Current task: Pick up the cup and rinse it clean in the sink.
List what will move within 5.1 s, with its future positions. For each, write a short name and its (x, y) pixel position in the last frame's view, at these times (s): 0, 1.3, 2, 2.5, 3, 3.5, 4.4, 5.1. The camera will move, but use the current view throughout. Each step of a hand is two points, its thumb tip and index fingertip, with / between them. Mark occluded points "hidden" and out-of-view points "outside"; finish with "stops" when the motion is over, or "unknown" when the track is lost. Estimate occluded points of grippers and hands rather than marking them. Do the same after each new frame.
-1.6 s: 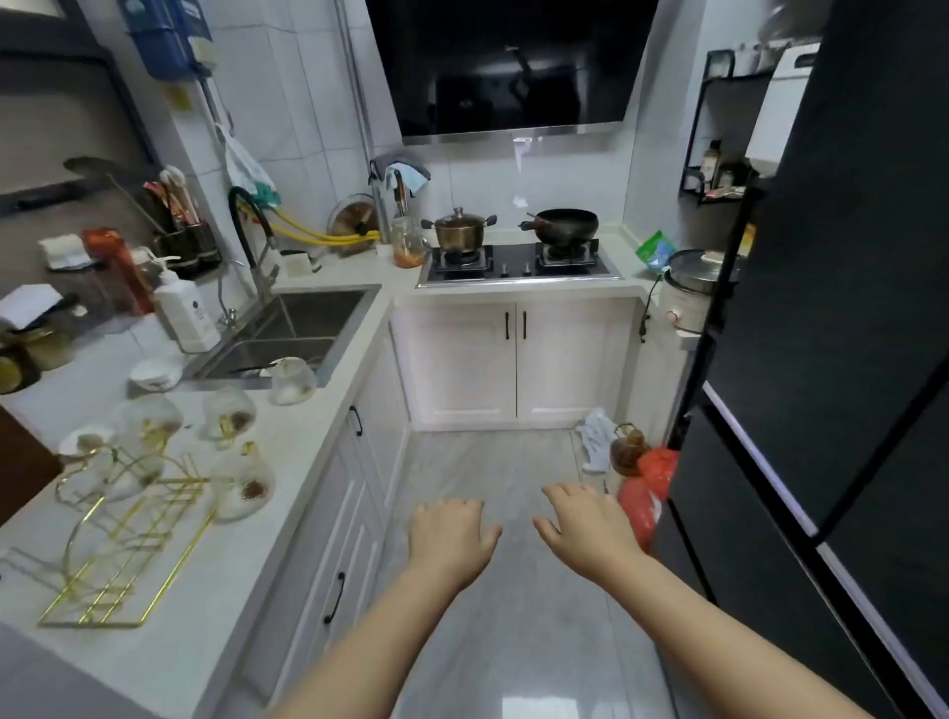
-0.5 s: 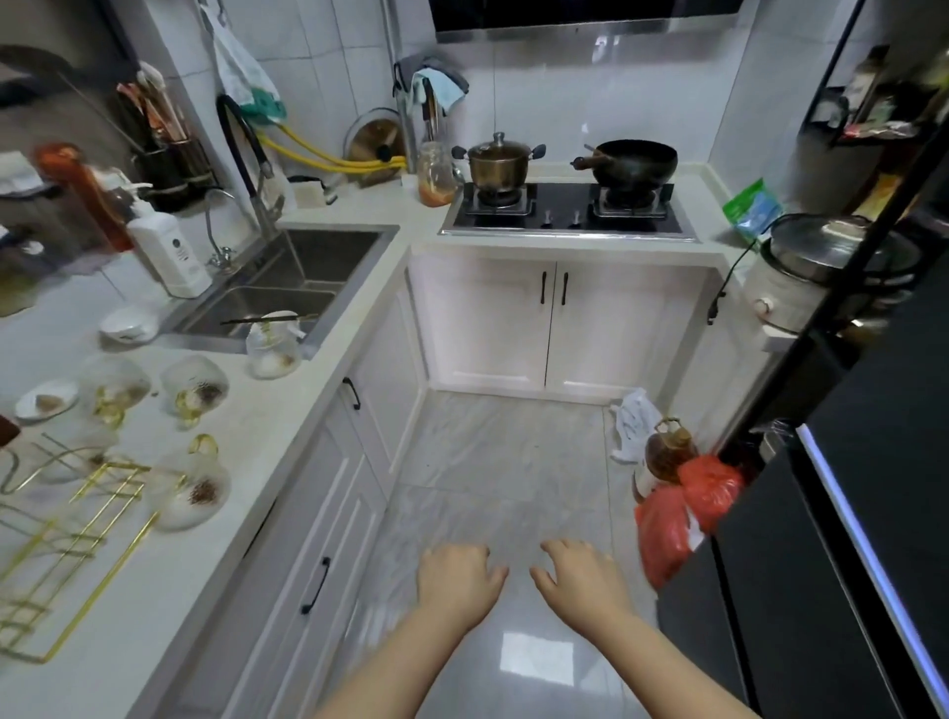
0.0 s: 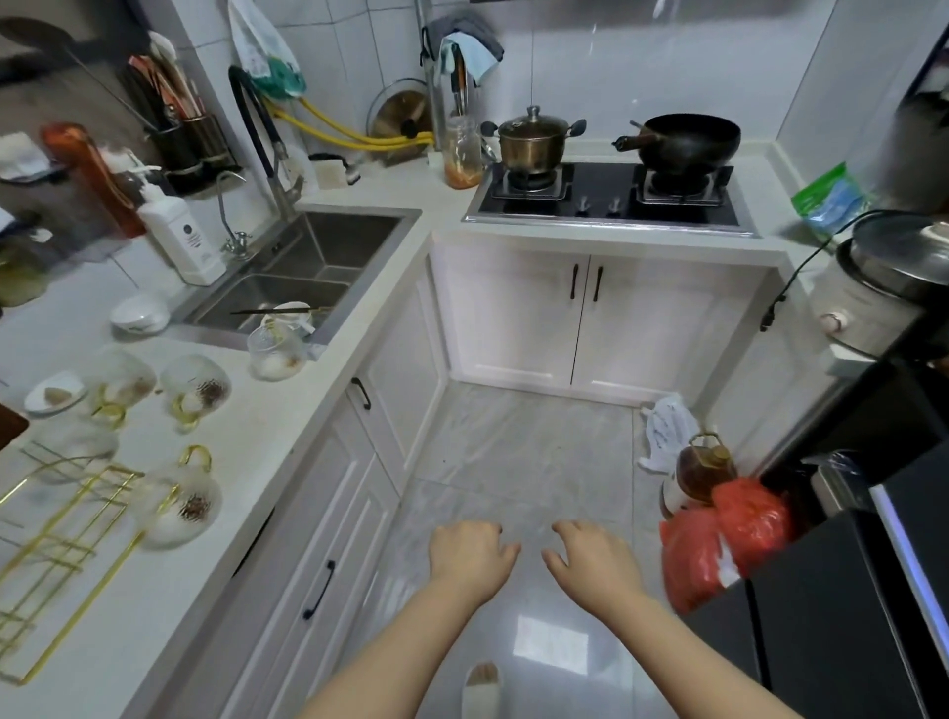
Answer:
left hand: (514, 537)/(492, 533) (533, 340)/(518, 348) (500, 283)/(487, 292) (463, 269)/(452, 280) (458, 270)/(445, 283) (420, 254)/(409, 271) (332, 260)/(326, 275) (289, 286)/(262, 299)
right hand: (546, 544)/(555, 532) (563, 335)/(564, 330) (523, 278)/(526, 276) (483, 260)/(484, 257) (470, 259)/(471, 264) (423, 250)/(418, 254) (333, 255)/(327, 258) (302, 287)/(274, 292)

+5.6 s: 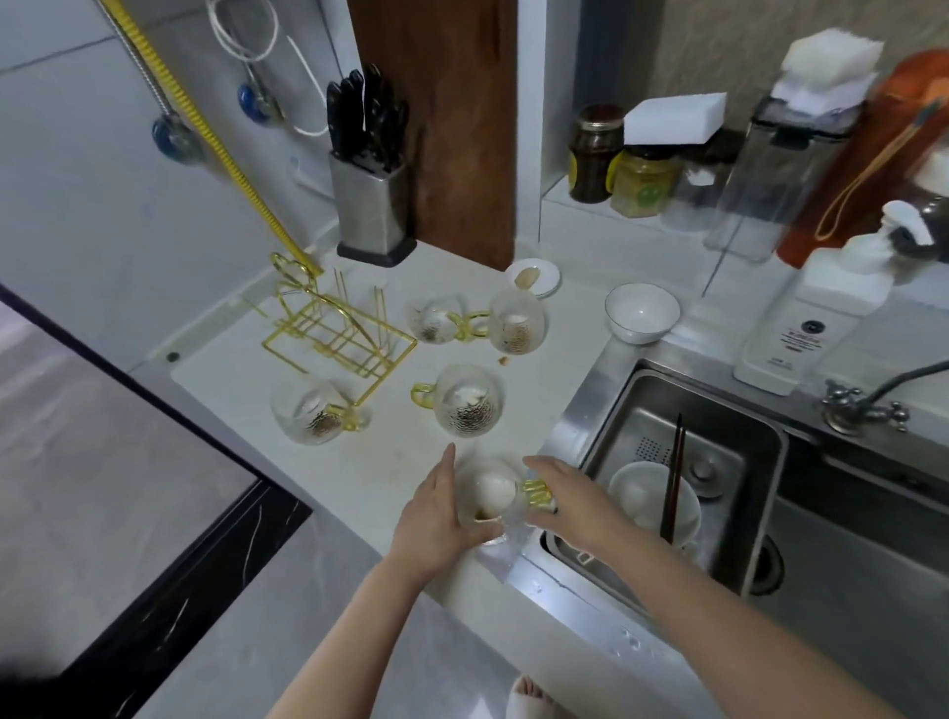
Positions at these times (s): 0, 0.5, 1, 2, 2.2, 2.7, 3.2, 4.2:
textured glass cup with yellow handle: (488, 492) (529, 475) (816, 541) outside outside outside outside outside
left hand: (503, 525)/(447, 442) (536, 513)/(515, 437) (841, 601)/(852, 497) outside outside outside outside outside
right hand: (522, 511)/(519, 452) (542, 507)/(548, 440) (812, 591)/(850, 516) outside outside outside outside outside

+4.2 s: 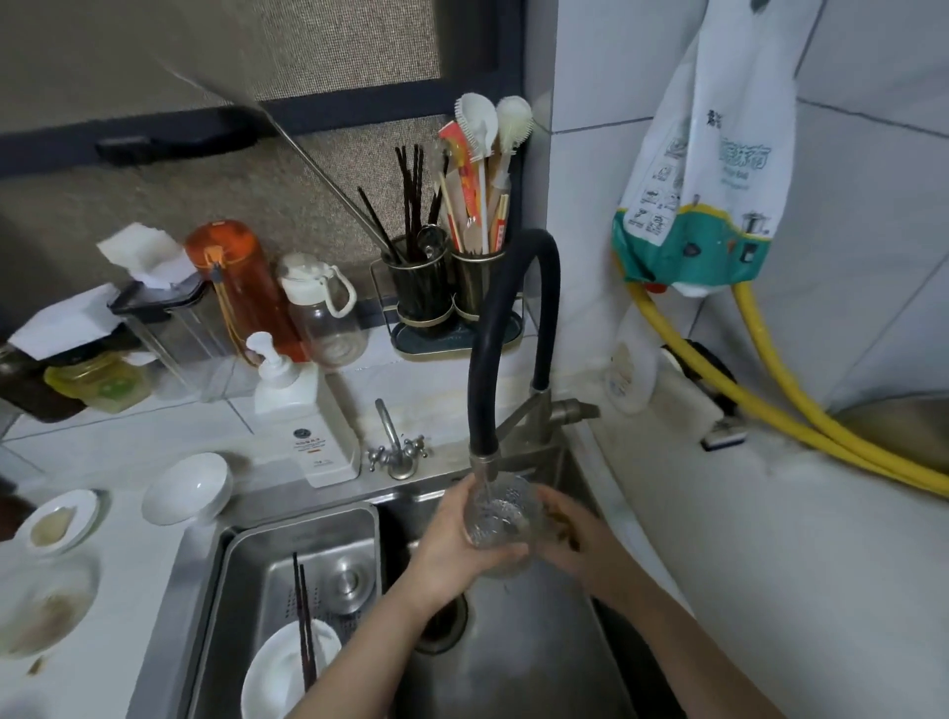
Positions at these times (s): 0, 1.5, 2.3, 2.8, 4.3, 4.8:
textured glass cup with yellow handle: (503, 517) (508, 550) (462, 514) (488, 505) (466, 508) (474, 527)
left hand: (531, 554)/(499, 478) (508, 487)/(511, 523) (469, 518)/(449, 485) (496, 549)/(476, 457) (459, 490)/(446, 452) (478, 490)/(481, 476)
right hand: (519, 539)/(513, 492) (517, 514)/(525, 508) (483, 482)/(477, 486) (497, 515)/(499, 468) (464, 533)/(477, 476) (479, 558)/(460, 538)

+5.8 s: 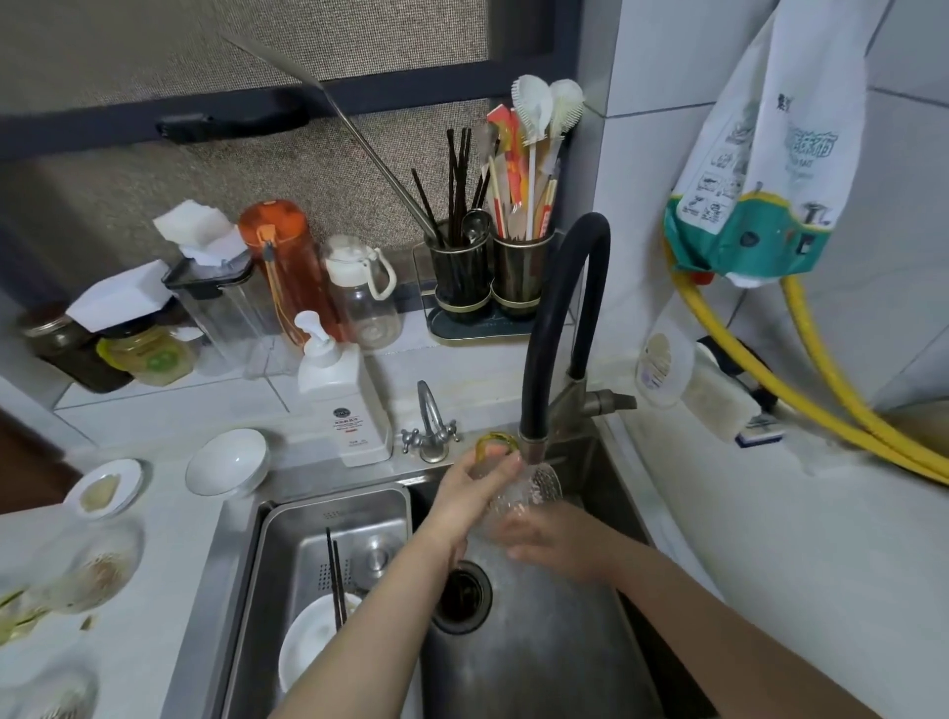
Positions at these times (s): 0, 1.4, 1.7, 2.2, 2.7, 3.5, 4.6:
textured glass cup with yellow handle: (520, 494) (524, 488) (524, 496) (511, 498) (520, 502) (520, 506) (519, 523)
left hand: (521, 456)/(514, 448) (517, 446)/(528, 451) (524, 447)/(528, 452) (507, 455)/(532, 477) (499, 454)/(525, 451) (490, 458)/(513, 486) (498, 513)/(493, 472)
right hand: (503, 546)/(489, 523) (516, 465)/(499, 480) (520, 462)/(502, 464) (508, 459)/(489, 474) (512, 453)/(489, 468) (484, 541)/(479, 506) (502, 544)/(518, 469)

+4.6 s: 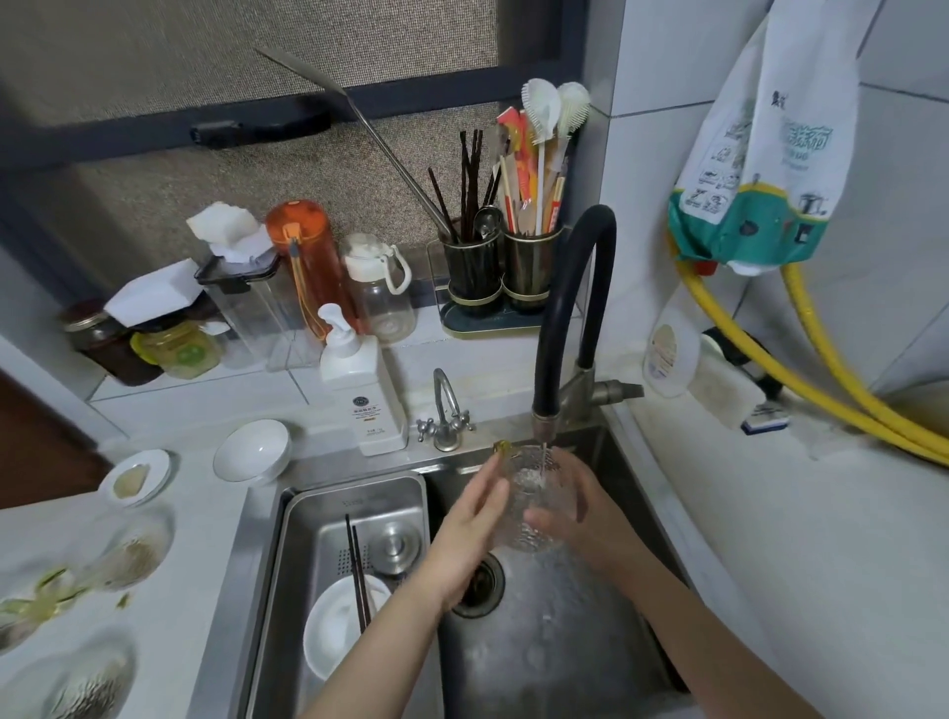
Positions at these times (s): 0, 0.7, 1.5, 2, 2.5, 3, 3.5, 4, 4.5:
textured glass cup with yellow handle: (532, 498) (539, 512) (555, 488) (534, 482) (552, 468) (560, 463) (552, 471) (552, 513) (535, 523)
left hand: (513, 488)/(506, 452) (537, 465)/(529, 492) (553, 430)/(537, 467) (550, 523)/(509, 447) (589, 499)/(530, 431) (600, 497)/(540, 424) (591, 506)/(533, 435) (561, 492)/(517, 460) (520, 508)/(520, 467)
right hand: (517, 515)/(531, 448) (545, 465)/(542, 498) (556, 443)/(562, 486) (541, 497)/(540, 444) (587, 448)/(578, 424) (595, 406)/(626, 380) (593, 426)/(603, 394) (550, 543)/(561, 473) (542, 531)/(554, 465)

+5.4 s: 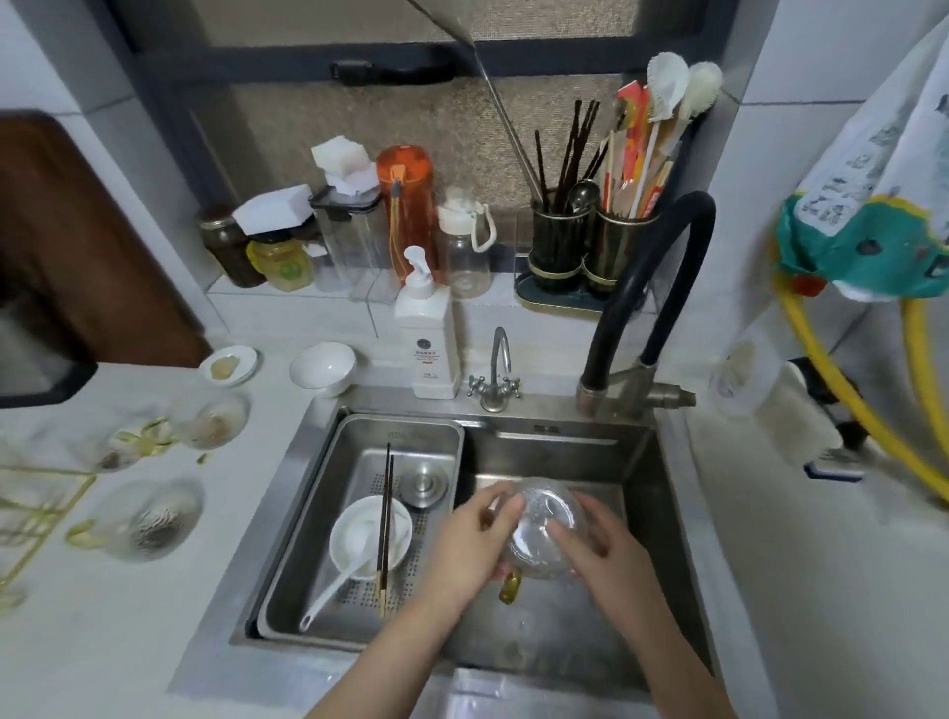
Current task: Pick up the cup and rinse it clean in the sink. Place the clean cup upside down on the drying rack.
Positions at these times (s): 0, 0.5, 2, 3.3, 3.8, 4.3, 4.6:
textured glass cup with yellow handle: (540, 526) (491, 539) outside outside outside outside outside
left hand: (523, 497)/(521, 485) (465, 519)/(458, 493) outside outside outside outside outside
right hand: (545, 523)/(558, 498) (492, 548)/(514, 498) outside outside outside outside outside

